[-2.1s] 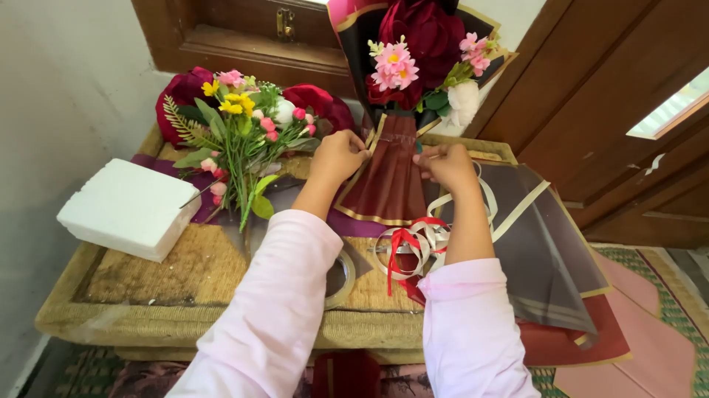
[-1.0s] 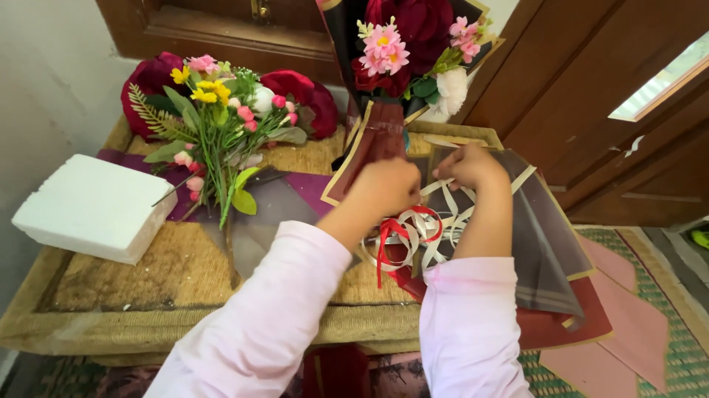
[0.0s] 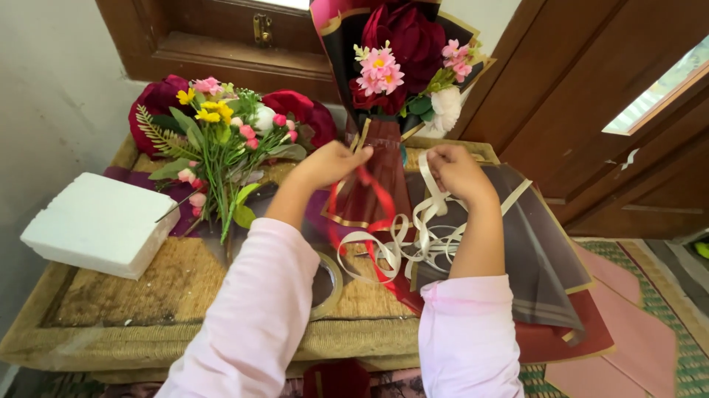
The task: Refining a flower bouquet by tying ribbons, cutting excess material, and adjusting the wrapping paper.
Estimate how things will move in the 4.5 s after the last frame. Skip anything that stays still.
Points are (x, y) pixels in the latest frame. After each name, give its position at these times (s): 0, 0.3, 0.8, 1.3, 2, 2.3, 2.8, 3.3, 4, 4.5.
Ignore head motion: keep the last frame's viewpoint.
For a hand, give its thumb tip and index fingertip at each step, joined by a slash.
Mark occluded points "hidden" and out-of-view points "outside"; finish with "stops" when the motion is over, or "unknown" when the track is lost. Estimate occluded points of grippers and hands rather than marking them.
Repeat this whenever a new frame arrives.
long cream ribbon: (427, 216) (409, 214) (388, 132) (383, 122) (367, 121) (387, 227) (368, 144) (387, 159) (378, 142) (347, 107)
red ribbon: (371, 216) (351, 224) stops
left hand: (369, 155)/(355, 181) (392, 163)/(387, 168) (326, 104)/(322, 120) (246, 69)/(247, 101) (184, 69)/(189, 72) (406, 144)/(401, 120) (335, 140)/(320, 145) (388, 153)/(372, 122) (354, 122)/(349, 83) (244, 89)/(250, 84)
right hand: (432, 156)/(423, 162) (401, 174)/(398, 177) (445, 146)/(447, 147) (518, 145)/(519, 153) (545, 122)/(543, 125) (408, 146)/(396, 150) (409, 150)/(407, 154) (385, 155)/(381, 158) (419, 149)/(411, 159) (444, 147)/(439, 155)

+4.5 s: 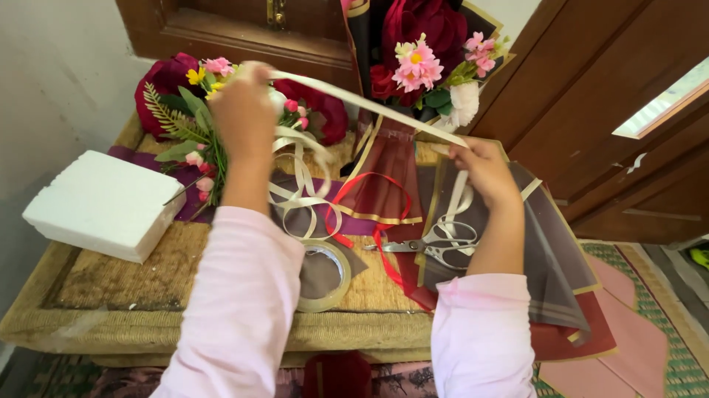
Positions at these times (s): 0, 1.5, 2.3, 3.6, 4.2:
long cream ribbon: (366, 104) (307, 172) (369, 114) (380, 121) (301, 164)
left hand: (261, 78)/(267, 74) (423, 179)/(434, 154) (302, 72)/(315, 92) (323, 105)/(314, 107) (393, 160)/(388, 158)
right hand: (458, 151)/(452, 159) (442, 175)/(437, 180) (436, 153)/(430, 155) (452, 142)/(450, 140) (401, 160)/(392, 149)

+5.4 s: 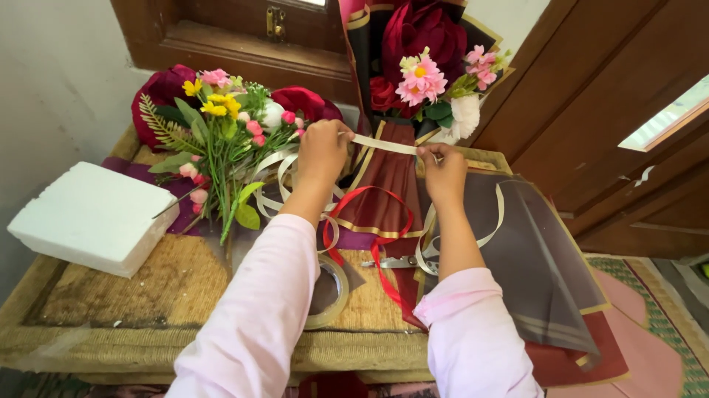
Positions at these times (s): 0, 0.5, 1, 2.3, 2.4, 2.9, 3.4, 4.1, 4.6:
flower bouquet wrapped in maroon paper: (412, 97) (412, 97) (412, 97) (396, 93) (396, 93) (393, 91) (389, 90) (417, 77) (418, 61)
long cream ribbon: (383, 145) (383, 142) (382, 143) (357, 140) (357, 141) (355, 138) (352, 138) (369, 121) (299, 182)
left hand: (350, 134)/(348, 138) (350, 130)/(347, 131) (351, 132)/(351, 130) (423, 193)/(392, 145) (421, 194)/(393, 146) (415, 193)/(389, 143) (414, 188)/(387, 142) (436, 159)/(413, 130) (435, 128)/(387, 106)
right hand: (420, 150)/(422, 151) (419, 151)/(421, 151) (414, 146)/(416, 143) (406, 143)/(416, 139) (409, 144)/(416, 139) (406, 157)/(411, 144) (415, 157)/(413, 142) (435, 154)/(441, 140) (448, 142)/(437, 123)

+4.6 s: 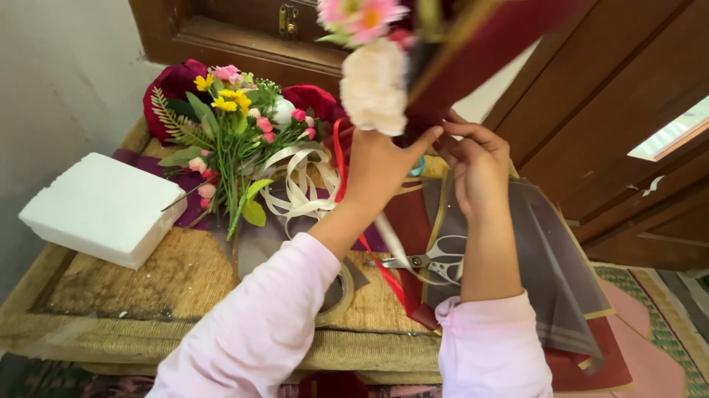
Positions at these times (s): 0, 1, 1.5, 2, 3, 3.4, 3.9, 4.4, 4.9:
flower bouquet wrapped in maroon paper: (432, 66) (425, 99) (426, 100) (412, 118) (456, 106) (447, 107) (485, 177) stops
long cream ribbon: (308, 182) (336, 216) (337, 220) (326, 217) (327, 208) (326, 212) (326, 210) (438, 182) (427, 159)
left hand: (445, 133)/(398, 110) (379, 150)/(381, 121) (372, 154)/(384, 125) (387, 168)/(360, 161) (435, 175)/(411, 144) (432, 189)/(429, 131) (437, 192)/(447, 164) (440, 194)/(431, 186) (383, 118)/(386, 129)
right hand: (457, 148)/(447, 129) (432, 155)/(435, 136) (431, 165)/(433, 148) (446, 173)/(445, 163) (452, 175)/(476, 167) (457, 181)/(477, 167) (462, 183)/(466, 160) (452, 182)/(461, 164) (471, 179)/(471, 183)

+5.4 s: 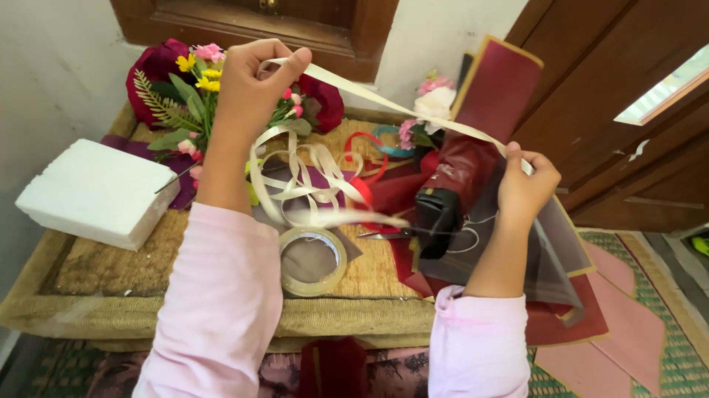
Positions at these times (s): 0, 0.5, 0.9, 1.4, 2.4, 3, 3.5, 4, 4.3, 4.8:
long cream ribbon: (399, 108) (433, 163) (472, 174) (503, 184) (545, 179) (483, 174) (411, 181) (358, 188) (319, 157) (320, 134)
left hand: (307, 55)/(298, 79) (380, 91)/(376, 93) (429, 161)/(414, 160) (441, 169)/(419, 167) (458, 151)/(451, 133) (447, 159)/(432, 130) (314, 153)/(296, 171) (222, 160)/(226, 162) (202, 130)/(212, 128) (212, 169)/(245, 173)
right hand: (514, 146)/(512, 163) (510, 217)/(519, 228) (484, 201)/(479, 187) (462, 208)/(465, 201) (532, 228)/(516, 216) (464, 217)/(472, 204) (496, 205)/(484, 212) (506, 208)/(504, 210) (436, 185)/(430, 187) (416, 169)/(416, 173)

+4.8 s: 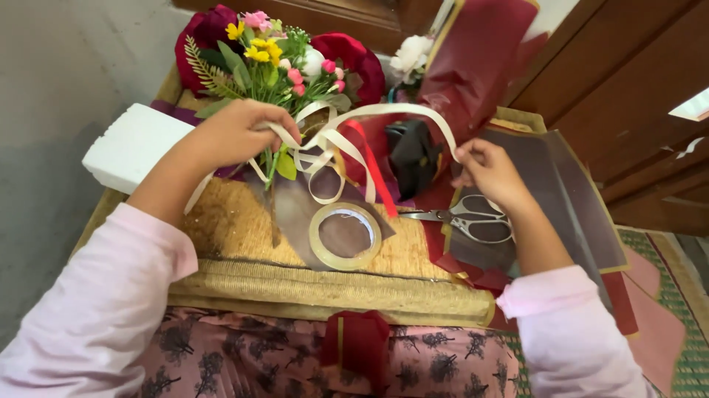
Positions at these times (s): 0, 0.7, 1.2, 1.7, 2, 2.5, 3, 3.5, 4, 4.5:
flower bouquet wrapped in maroon paper: (456, 88) (456, 88) (456, 88) (456, 88) (456, 88) (456, 88) (516, 119) (501, 83) (408, 136) (421, 147)
long cream ribbon: (377, 109) (413, 156) (398, 186) (393, 216) stops
red ribbon: (371, 160) (371, 160) (371, 160) (371, 160) (371, 160) (371, 160) (371, 160) (371, 160) (371, 160) (415, 262)
left hand: (265, 139)/(295, 144) (282, 148)/(284, 144) (244, 194)/(242, 197) (274, 200)/(274, 171) (269, 200)/(264, 187) (378, 120)/(370, 111) (466, 147)/(450, 156) (498, 116)/(472, 127) (431, 190)/(411, 183) (433, 194)/(427, 189)
right hand: (458, 152)/(457, 156) (543, 194)/(537, 198) (539, 213)/(533, 217) (515, 205)/(519, 206) (513, 210)/(517, 208) (520, 173)/(517, 178) (470, 149)/(508, 142) (509, 135)/(537, 103) (431, 196)/(437, 167) (462, 250)/(444, 223)

